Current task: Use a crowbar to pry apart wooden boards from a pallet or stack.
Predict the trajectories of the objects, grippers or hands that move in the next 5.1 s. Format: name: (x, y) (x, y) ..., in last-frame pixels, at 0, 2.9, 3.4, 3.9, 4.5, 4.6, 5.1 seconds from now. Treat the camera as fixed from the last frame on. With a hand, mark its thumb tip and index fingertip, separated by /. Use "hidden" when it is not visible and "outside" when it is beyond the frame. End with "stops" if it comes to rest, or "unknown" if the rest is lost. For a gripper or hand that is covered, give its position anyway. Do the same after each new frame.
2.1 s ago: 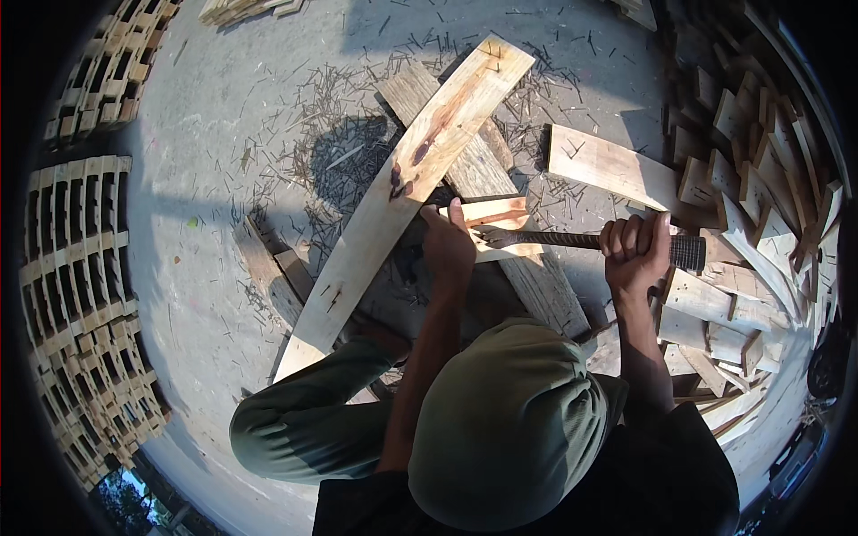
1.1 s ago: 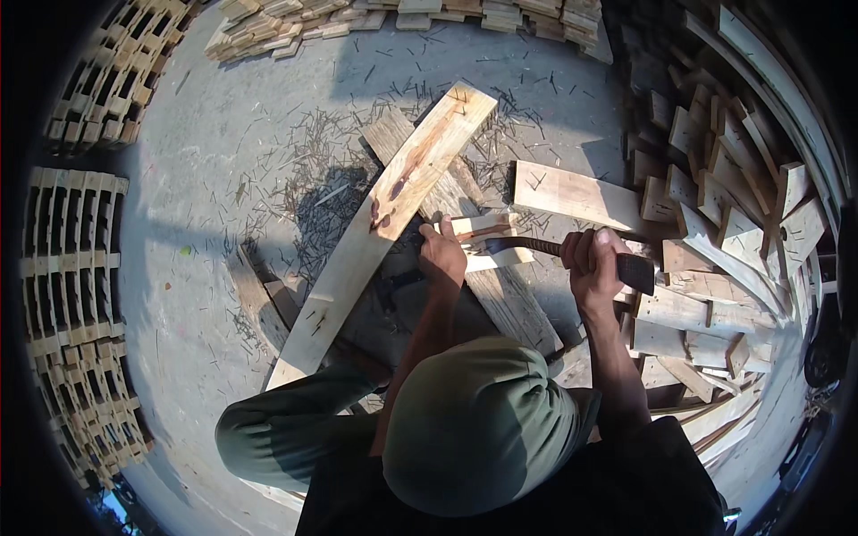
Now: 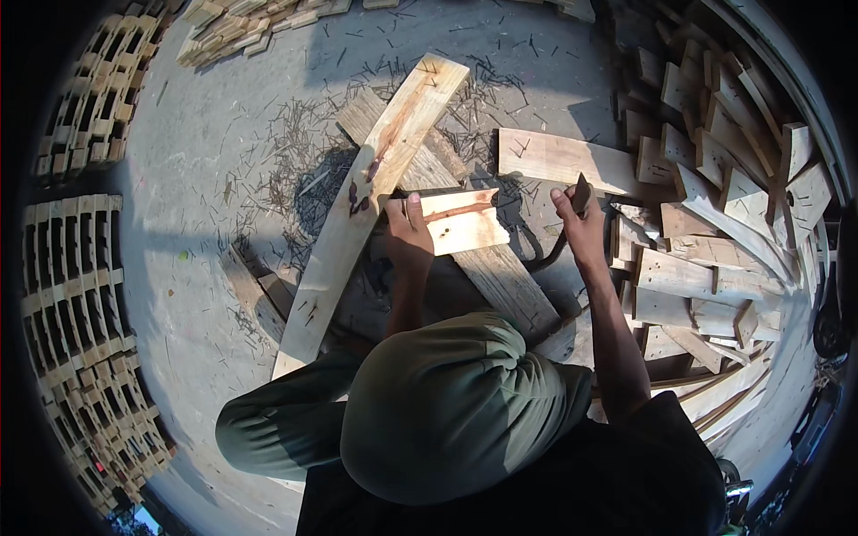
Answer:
dark steel crowbar: (560, 241) (522, 204) (522, 204) (522, 204) (522, 204) (522, 204) (510, 194)
short pale board with nails: hidden (787, 235) (787, 235) (772, 220) (752, 274) (726, 273) (439, 242)
right hand: (557, 194)/(568, 202) (576, 263)/(578, 269) (722, 232)/(723, 240) (770, 207)/(771, 232) (739, 262)/(745, 275) (706, 262)/(715, 260) (487, 193)/(504, 179)

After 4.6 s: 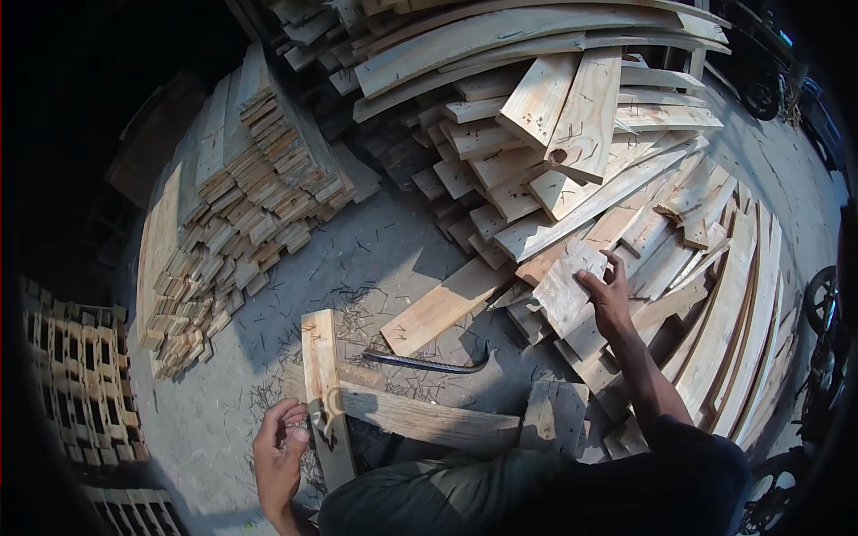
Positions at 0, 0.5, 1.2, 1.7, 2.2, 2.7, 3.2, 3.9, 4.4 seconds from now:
dark steel crowbar: (429, 364) (418, 365) (428, 358) (398, 372) (400, 433) (408, 431) (387, 396) (334, 364) (394, 423)
short pale board with nails: (571, 285) (376, 436) (381, 425) (375, 428) (381, 426) (364, 424) (375, 432) (362, 441) (364, 441)
left hand: (304, 427)/(294, 404) (392, 433)/(393, 428) (397, 419)/(397, 424) (394, 420)/(390, 423) (406, 420)/(401, 424) (375, 407)/(372, 415) (390, 408)/(391, 412) (388, 417)/(388, 417) (387, 416)/(391, 420)
right hand: (583, 273)/(599, 255) (399, 379)/(406, 359) (391, 347)/(413, 361) (356, 361)/(377, 377) (374, 452)/(389, 439) (395, 465)/(400, 447) (354, 400)/(376, 406) (297, 365)/(321, 370) (378, 449)/(383, 434)

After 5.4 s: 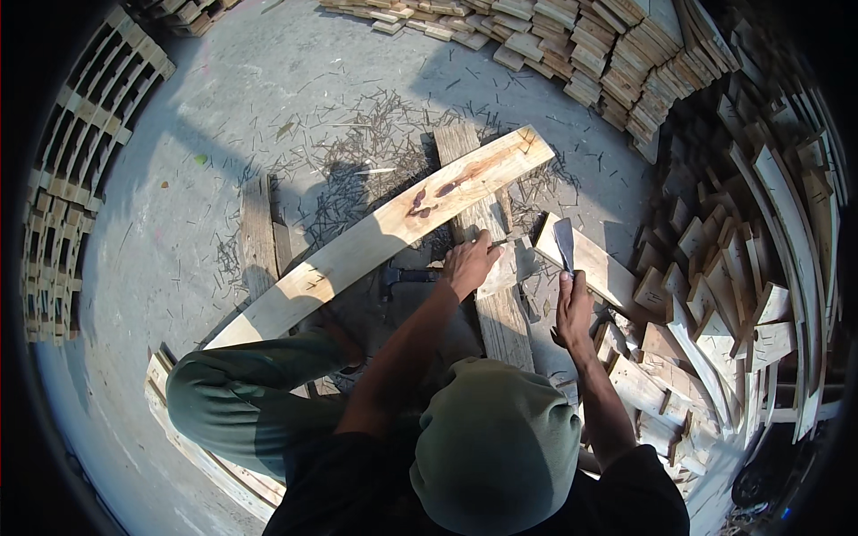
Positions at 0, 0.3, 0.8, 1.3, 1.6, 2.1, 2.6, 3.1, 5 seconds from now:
dark steel crowbar: (568, 285) (551, 273) (550, 288) (563, 284) (560, 286) (554, 311) (565, 314) (627, 330) (580, 286)
short pale board with nails: (499, 265) (495, 266) (506, 269) (503, 265) (504, 267) (513, 269) (507, 270) (516, 270) (488, 281)
left hand: (500, 249)/(484, 245) (493, 254)/(477, 253) (502, 255)/(487, 254) (497, 247)/(483, 249) (498, 251)/(484, 253) (505, 253)/(492, 257) (501, 260)/(486, 255) (505, 286)/(526, 279) (455, 239)/(449, 263)
right hand: (565, 274)/(570, 285) (543, 265)/(552, 271) (536, 283)/(552, 287) (552, 280)/(564, 286) (554, 282)/(564, 290) (544, 307)/(557, 311) (556, 307)/(566, 314) (648, 309)/(635, 323) (614, 271)/(605, 297)

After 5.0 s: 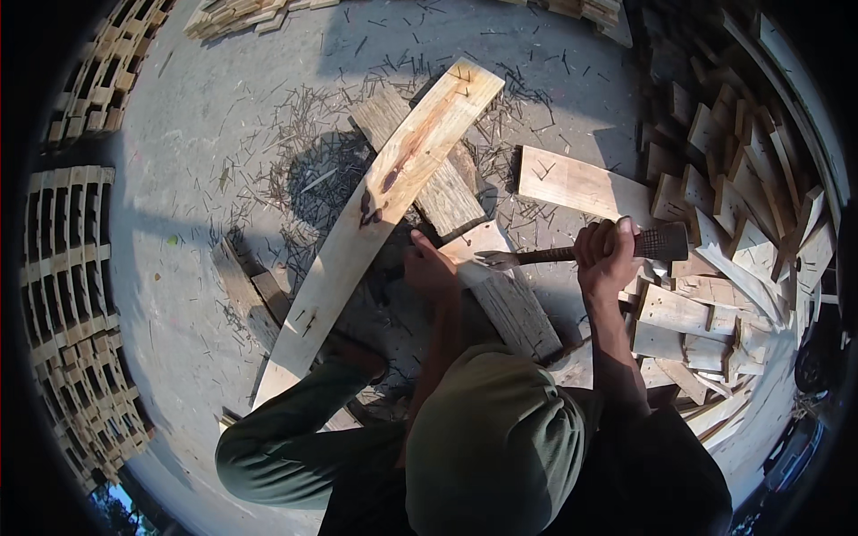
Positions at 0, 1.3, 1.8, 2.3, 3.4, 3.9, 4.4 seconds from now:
dark steel crowbar: (570, 253) (536, 265) (542, 273) (537, 271) (538, 275) (539, 270) (571, 263)
short pale board with nails: (473, 253) (487, 253) (475, 241) (467, 261) (486, 275) stops
left hand: (419, 225)/(426, 248) (489, 303)/(489, 284) (461, 215)/(442, 220) (444, 230)/(432, 238) (452, 239)/(439, 247) (450, 242)/(438, 251) (456, 241)/(445, 247)
right hand: (608, 225)/(604, 259) (528, 230)/(532, 257) (535, 278)/(546, 279) (548, 261)/(543, 278) (544, 276)/(549, 291) (609, 258)/(584, 281) (661, 227)/(631, 257)

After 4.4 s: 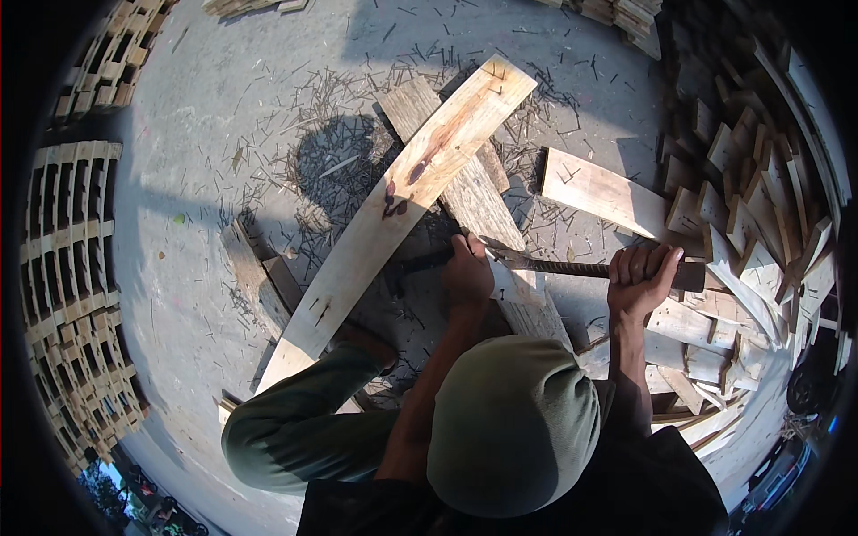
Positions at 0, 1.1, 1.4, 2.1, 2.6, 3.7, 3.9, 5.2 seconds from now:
dark steel crowbar: (593, 271) (631, 288) (619, 277) (564, 312) (594, 292) (561, 270) stops
short pale board with nails: (507, 275) (505, 267) (506, 265) (505, 263) (497, 262) (591, 241) (675, 314) (718, 363)
left hand: (478, 238)/(466, 243) (480, 233)/(458, 241) (487, 234)/(459, 238) (487, 238)/(466, 235) (478, 233)/(460, 241) (477, 171)/(472, 173) (410, 149)/(415, 159) (331, 189)/(320, 176)
right hand: (683, 246)/(652, 271) (698, 266)/(676, 294) (668, 236)/(651, 267) (571, 321)/(576, 334) (674, 285)/(650, 310) (638, 294)/(638, 290) (703, 359)/(695, 361) (739, 322)/(723, 299)

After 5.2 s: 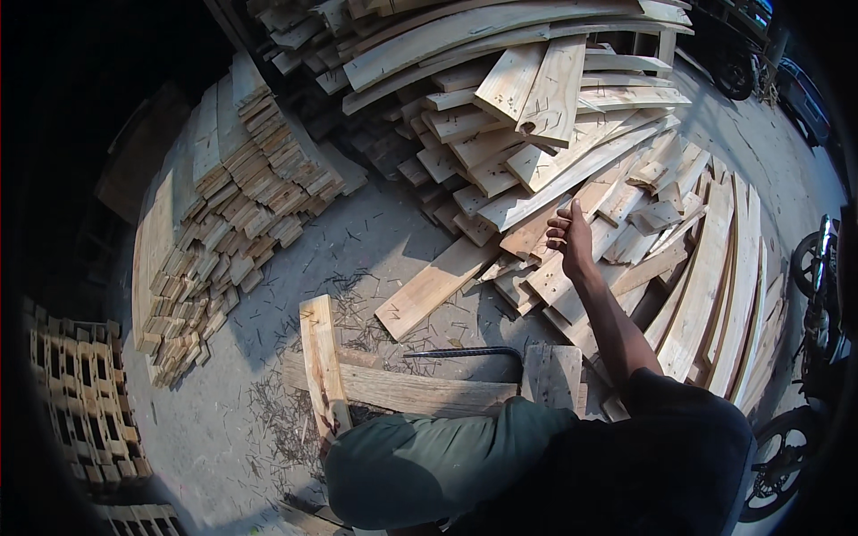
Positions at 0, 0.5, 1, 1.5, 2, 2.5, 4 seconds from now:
left hand: (308, 444)/(299, 443) (286, 397)/(270, 395) (300, 405)/(278, 402) (326, 432)/(301, 431) (360, 443)/(324, 444) (358, 443)/(326, 448) (367, 445)/(327, 446)
right hand: (576, 202)/(556, 212) (576, 107)/(584, 99) (559, 121)/(570, 126) (561, 134)/(558, 141) (563, 131)/(555, 153) (567, 131)/(566, 133) (556, 159)/(554, 166)

